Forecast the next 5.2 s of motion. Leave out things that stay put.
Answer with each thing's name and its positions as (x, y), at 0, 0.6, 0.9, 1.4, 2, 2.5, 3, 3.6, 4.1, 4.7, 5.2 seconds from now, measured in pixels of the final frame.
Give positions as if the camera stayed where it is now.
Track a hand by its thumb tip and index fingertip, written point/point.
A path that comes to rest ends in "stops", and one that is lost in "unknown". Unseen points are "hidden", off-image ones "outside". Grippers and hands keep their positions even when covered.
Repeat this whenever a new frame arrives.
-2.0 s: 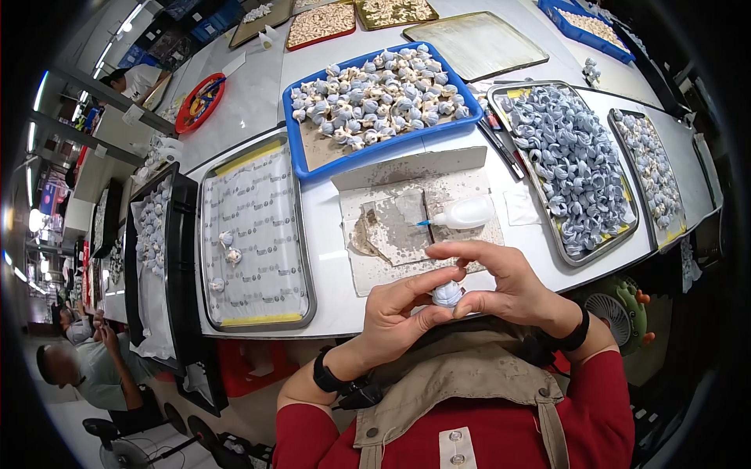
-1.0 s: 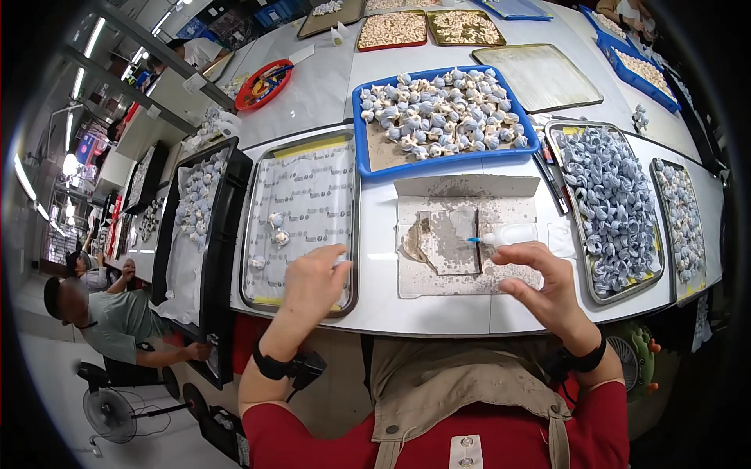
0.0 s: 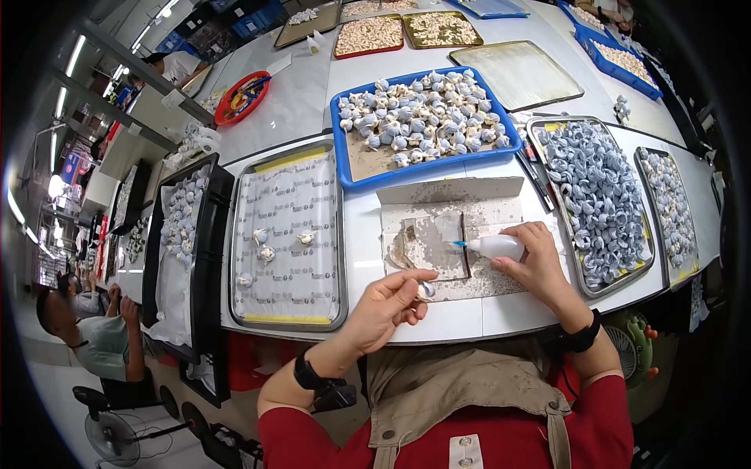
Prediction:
white glue bottle with blue nozzle: (496, 246) (527, 295) (517, 302) (518, 300) (509, 257) (499, 241) stops
small blue-haired figurine head: (425, 291) (461, 296) (458, 300) (456, 299) (446, 300) (467, 314) (474, 307) (477, 303) (472, 297) stops
light blue plastic hair piece: hidden hidden hidden hidden hidden hidden hidden hidden (511, 281) (478, 294) (474, 291)
left hand: (416, 281)/(430, 266) (465, 312)/(462, 282) (464, 313)/(460, 285) (460, 312)/(456, 286) (442, 309)/(447, 287) (461, 322)/(472, 302) (474, 317)/(480, 293) (475, 315)/(480, 291) (477, 311)/(475, 283) (478, 308)/(477, 276) (476, 307)/(475, 275)
right hand: (499, 261)/(507, 233) (521, 302)/(538, 282) (509, 308)/(527, 288) (513, 304)/(530, 286) (507, 257)/(516, 248) (610, 211)/(617, 200) (602, 207)/(606, 192) (600, 199)/(599, 183) (519, 283)/(518, 271) (489, 305)/(490, 292) (488, 304)/(490, 293)

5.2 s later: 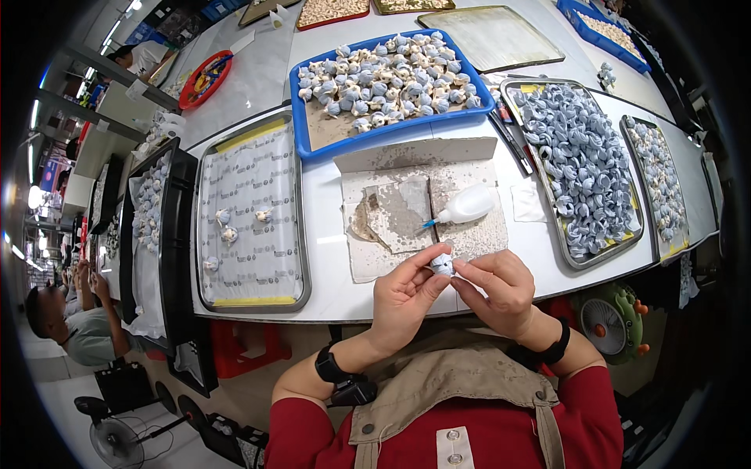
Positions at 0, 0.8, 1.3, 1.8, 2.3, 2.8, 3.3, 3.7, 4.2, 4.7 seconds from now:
white glue bottle with blue nozzle: (467, 206) (467, 206) (467, 206) (467, 206) (467, 206) (468, 208) (470, 209) (485, 214) (502, 275) (488, 276)
small blue-haired figurine head: (442, 266) (444, 286) (449, 300) (455, 305) (456, 308) (322, 287) (234, 267) stops
small blue-haired figurine head: hidden hidden hidden hidden hidden hidden (334, 116) (399, 260) (429, 272) (427, 274)
light blue plastic hair piece: (442, 264) (444, 286) (449, 301) (454, 306) (453, 310) hidden hidden hidden hidden hidden
left hand: (446, 281)/(443, 246) (446, 302)/(450, 267) (456, 319)/(462, 281) (456, 322)/(464, 293) (452, 332)/(464, 301) (282, 185)/(276, 175) (341, 127)/(336, 108) (395, 262)/(402, 240) (435, 285)/(430, 254) (433, 286)/(428, 255)
right hand: (459, 277)/(459, 266) (454, 294)/(452, 255) (453, 314)/(434, 269) (454, 319)/(438, 282) (454, 328)/(440, 294) (487, 198)/(488, 180) (476, 218)/(477, 187) (480, 229)/(491, 212) (494, 281)/(517, 258) (484, 280)/(507, 261)

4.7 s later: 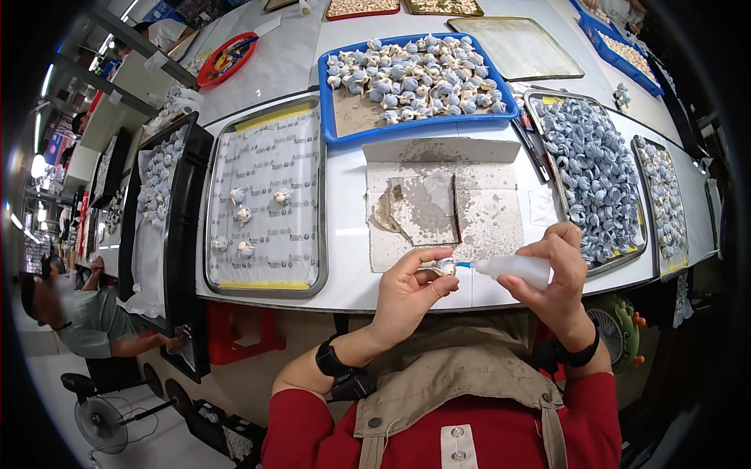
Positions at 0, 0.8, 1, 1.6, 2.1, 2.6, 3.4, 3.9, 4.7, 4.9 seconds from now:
white glue bottle with blue nozzle: (514, 270) (516, 263) (516, 225) (497, 206) stops
small blue-haired figurine head: (446, 267) (440, 264) (440, 262) (460, 264) (466, 265) (467, 262) (468, 259) (462, 262) (462, 271) (466, 277)
light blue plastic hair piece: hidden hidden hidden hidden hidden hidden (508, 252) (463, 261) (459, 270) (463, 277)
left hand: (451, 280)/(448, 249) (443, 275)/(441, 249) (440, 274)/(440, 247) (454, 279)/(457, 250) (463, 279)/(465, 251) (465, 276)/(464, 249) (466, 270)/(466, 243) (461, 273)/(463, 243) (460, 280)/(467, 254) (462, 292)/(470, 257)
right hand: (503, 276)/(527, 259) (507, 266)/(530, 250) (507, 229)/(522, 218) (583, 188)/(592, 185) (577, 176)/(586, 171) (575, 170)/(585, 159) (497, 262)/(516, 239) (470, 278)/(474, 262) (473, 278)/(481, 271) (471, 280)/(476, 244)

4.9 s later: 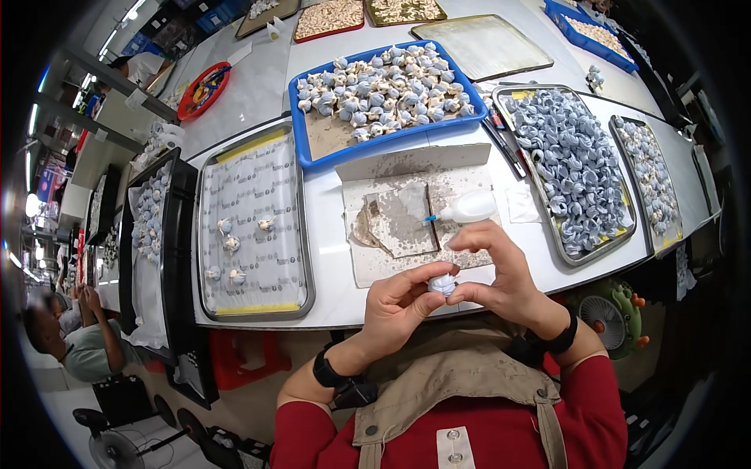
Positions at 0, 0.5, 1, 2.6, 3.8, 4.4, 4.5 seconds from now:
small blue-haired figurine head: (442, 285) (448, 300) (451, 299) (245, 241) stops
small blue-haired figurine head: hidden hidden hidden (403, 260) (417, 251) (331, 179) (302, 135)
light blue plastic hair piece: (442, 285) (449, 300) (450, 300) hidden hidden hidden hidden
left hand: (443, 299)/(448, 264) (449, 313)/(459, 286) (449, 311)/(458, 288) (399, 262)/(411, 241) (404, 254)/(413, 230) (318, 183)/(324, 163) (290, 139)/(294, 123)
right hand: (451, 287)/(451, 251) (451, 316)/(436, 274) (451, 317)/(437, 278) (475, 231)/(483, 201) (474, 229)/(480, 199) (471, 230)/(480, 192) (469, 229)/(481, 187)

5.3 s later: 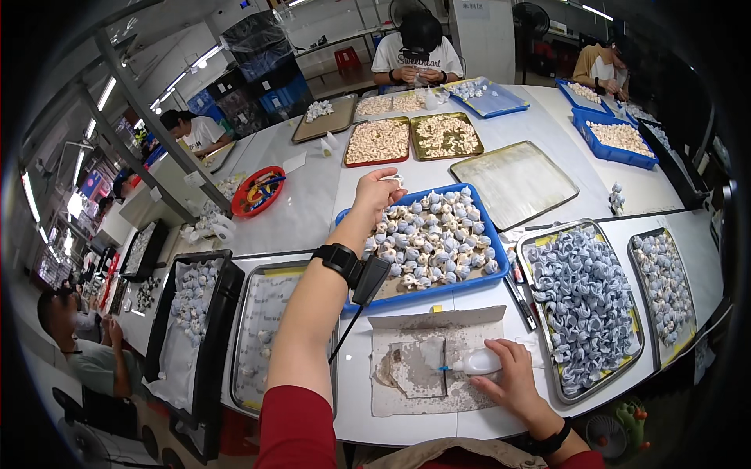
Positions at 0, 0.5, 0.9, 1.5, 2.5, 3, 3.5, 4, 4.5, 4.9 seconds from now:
white glue bottle with blue nozzle: (479, 363) (476, 367) (477, 368) (479, 364) (480, 360) (488, 361) (512, 384) (511, 391) (511, 408) (498, 430)
small blue-haired figurine head: (395, 181) (410, 161) hidden hidden hidden hidden hidden hidden hidden hidden
small blue-haired figurine head: hidden hidden hidden hidden (410, 399) (427, 397) (431, 406) (430, 405) (435, 411) (437, 415)
left hand: (398, 181)/(397, 172) (414, 162)/(410, 153) (394, 162)/(389, 152) (354, 264)/(351, 259) (407, 405)/(411, 384) (427, 407)/(431, 385) (430, 416)/(435, 391) (432, 416)/(435, 392) (437, 422)/(436, 395) (439, 426)/(438, 400)
right hand: (475, 382)/(489, 344) (475, 387)/(487, 349) (476, 389)/(487, 351) (480, 381)/(489, 344) (487, 365)/(493, 341) (489, 371)/(497, 350) (508, 392)/(520, 371) (512, 396)/(520, 377) (513, 405)/(522, 392) (490, 430)/(512, 414)

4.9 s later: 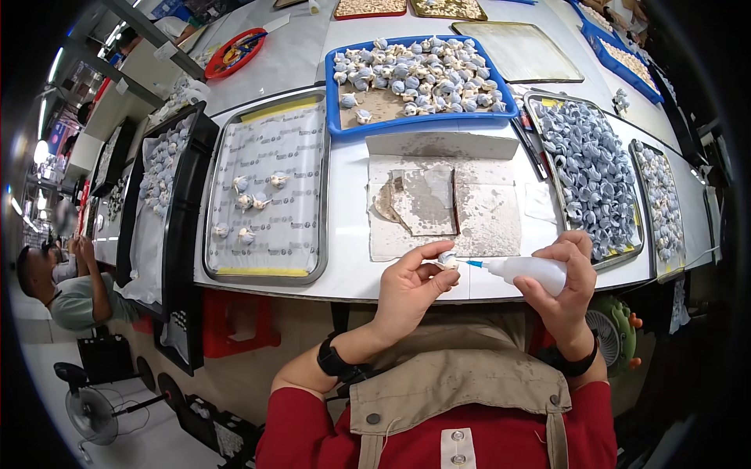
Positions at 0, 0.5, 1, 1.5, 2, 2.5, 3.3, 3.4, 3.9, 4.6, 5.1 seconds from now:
white glue bottle with blue nozzle: (529, 273) (518, 269) (517, 263) (497, 218) (495, 198) stops
small blue-haired figurine head: (448, 260) (448, 262) (446, 260) (416, 256) (442, 257) (461, 263) (460, 257) (461, 256) (464, 265) (465, 275) (473, 276)
light blue plastic hair piece: hidden hidden hidden hidden hidden (569, 214) (492, 246) (493, 252) (466, 262) (465, 274) (473, 276)
left hand: (452, 274)/(448, 243) (452, 275)/(449, 244) (448, 270)/(446, 244) (416, 265)/(417, 238) (442, 266)/(444, 240) (461, 273)/(463, 250) (456, 263)/(462, 243) (456, 261)/(462, 241) (461, 269)/(467, 243) (464, 284)/(472, 256) (470, 292)/(476, 266)
right hand: (515, 278)/(539, 258) (506, 274)/(531, 257) (505, 268)/(530, 253) (499, 213)/(507, 214) (573, 226)/(577, 209) (566, 220)/(568, 209) (486, 261)/(490, 231) (488, 266)/(492, 237) (470, 276)/(476, 252) (476, 280)/(479, 250) (473, 285)/(464, 253)

